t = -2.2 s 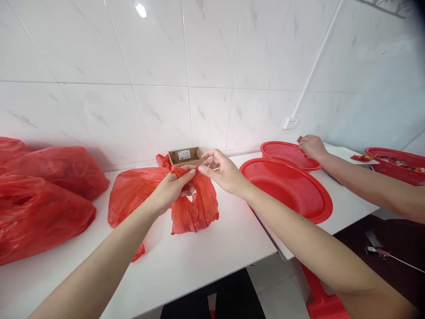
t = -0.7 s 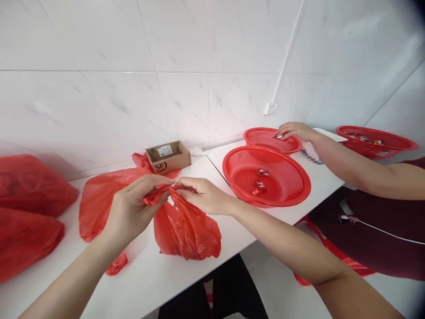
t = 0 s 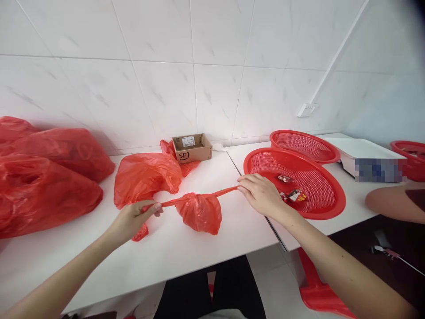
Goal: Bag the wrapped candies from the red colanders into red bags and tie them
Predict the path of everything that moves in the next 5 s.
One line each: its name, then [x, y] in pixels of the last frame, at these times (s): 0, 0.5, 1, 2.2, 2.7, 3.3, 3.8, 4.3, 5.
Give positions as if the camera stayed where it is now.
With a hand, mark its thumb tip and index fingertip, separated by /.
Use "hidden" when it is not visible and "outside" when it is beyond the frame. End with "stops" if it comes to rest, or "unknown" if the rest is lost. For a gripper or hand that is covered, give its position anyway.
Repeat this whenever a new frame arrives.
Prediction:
red plastic bag: [200, 212] [206, 212] [208, 221] [215, 225] [210, 213] [207, 220] [180, 257] hidden hidden
left hand: [162, 206]/[160, 216] [201, 189]/[203, 192] [185, 208]/[187, 215] [206, 212]/[207, 205] [186, 207]/[190, 200] [167, 214]/[172, 206] [169, 196]/[175, 211] unknown
right hand: [240, 187]/[238, 190] [221, 192]/[216, 191] [227, 192]/[222, 192] [211, 205]/[206, 201] [243, 192]/[237, 198] [240, 194]/[235, 200] [217, 195]/[214, 185] [207, 238]/[208, 234] [203, 247]/[203, 241]

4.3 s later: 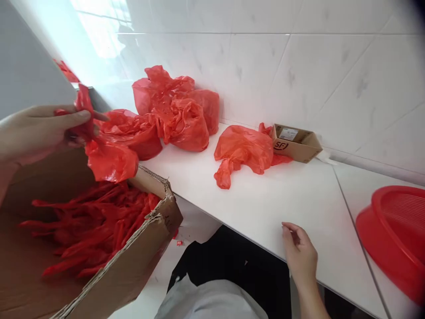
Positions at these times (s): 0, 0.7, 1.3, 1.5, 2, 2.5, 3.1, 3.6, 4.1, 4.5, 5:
red plastic bag: [243, 149] [243, 149] [243, 149] [242, 147] [256, 153] [276, 162] [292, 173] [294, 179] [305, 171] [287, 178] [294, 189]
right hand: [285, 227]/[283, 225] [278, 230]/[276, 226] [284, 232]/[277, 218] [285, 233]/[277, 220] [286, 231]/[280, 221] [304, 227]/[297, 219] [338, 180]/[335, 183] [336, 177]/[324, 177] [298, 180]/[298, 170] [304, 188]/[307, 177] [300, 210]/[299, 196]

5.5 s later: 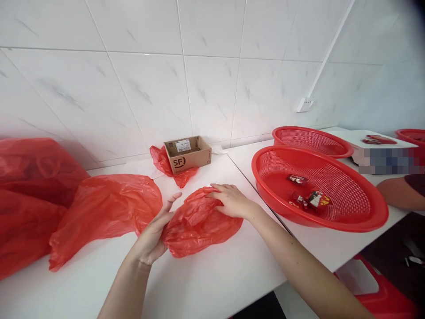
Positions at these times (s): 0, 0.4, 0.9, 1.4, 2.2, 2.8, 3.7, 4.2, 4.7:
red plastic bag: [201, 222] [202, 218] [220, 219] stops
red candy packet with white lettered label: [299, 200] [299, 200] [292, 198] [286, 196] [196, 205] [202, 214] [210, 221] stops
red, yellow and white candy packet: [319, 199] [319, 199] [319, 199] [319, 199] [319, 199] [319, 199] [319, 199] [285, 168] [202, 203]
left hand: [179, 210]/[180, 197] [197, 222]/[192, 213] [196, 216]/[199, 209] [197, 215]/[196, 201] [188, 207]/[195, 206] [194, 207]/[197, 218] [195, 211]/[193, 201] [192, 208]/[190, 202] [204, 215]/[207, 224]
right hand: [217, 207]/[205, 199] [208, 216]/[213, 192] [257, 184]/[251, 171] [284, 191]/[287, 189] [204, 197]/[207, 207] [207, 201]/[214, 213] [274, 185]/[274, 184] [278, 168]/[287, 168] [201, 188]/[209, 198]

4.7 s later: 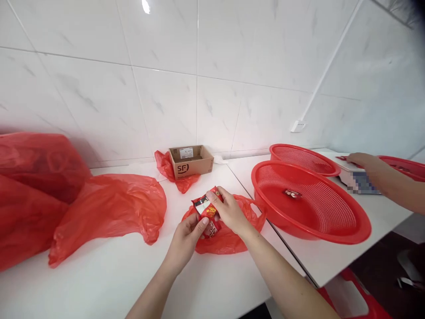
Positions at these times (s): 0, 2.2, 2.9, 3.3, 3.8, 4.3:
red candy packet with round white logo: [293, 194] hidden hidden [267, 176] [226, 219] [226, 219]
pink and gold wrapped candy: hidden hidden [289, 215] [289, 215] [285, 211] [271, 181]
left hand: [209, 218]/[210, 228] [198, 217]/[190, 201] [198, 215]/[192, 200] [198, 216]/[193, 200] [199, 216]/[194, 202] [198, 214]/[196, 205]

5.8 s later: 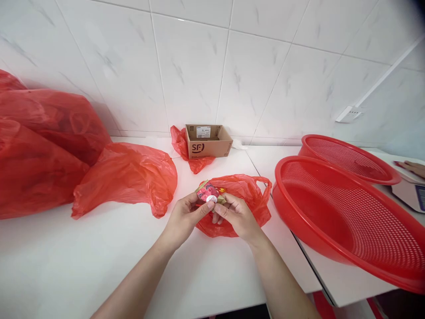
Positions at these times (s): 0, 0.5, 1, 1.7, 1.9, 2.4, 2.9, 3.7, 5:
red plastic bag: [236, 204] [236, 204] [236, 204] [231, 206] [232, 205] [221, 204] [234, 196] [259, 226] hidden
pink and gold wrapped candy: [210, 194] [235, 189] [249, 188] [246, 191] [247, 193] [236, 192] hidden hidden hidden
left hand: [216, 203]/[220, 203] [202, 192]/[201, 185] [201, 198]/[194, 185] [207, 197]/[203, 184] [207, 197]/[199, 178] [192, 192]/[191, 169] [167, 179]/[173, 175] [200, 131]/[193, 139] [284, 166]/[260, 183]
right hand: [215, 204]/[213, 208] [241, 187]/[240, 195] [264, 183]/[258, 180] [248, 191]/[245, 183] [251, 190]/[246, 183] [254, 188]/[248, 179] [302, 132]/[297, 123] [311, 157]/[297, 145] [299, 176]/[286, 155]

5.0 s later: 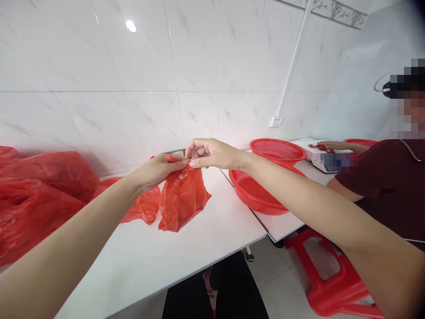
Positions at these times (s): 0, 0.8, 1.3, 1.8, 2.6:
red plastic bag: [183, 197] [189, 203] [199, 204] [206, 222] [202, 230]
left hand: [192, 163]/[190, 172] [163, 188]/[164, 195] [173, 195]/[177, 199] [205, 210]/[198, 209] [196, 220]/[198, 210]
right hand: [191, 164]/[187, 159] [219, 170]/[221, 178] [220, 161]/[217, 168] [209, 194]/[210, 190] [207, 221]/[210, 204]

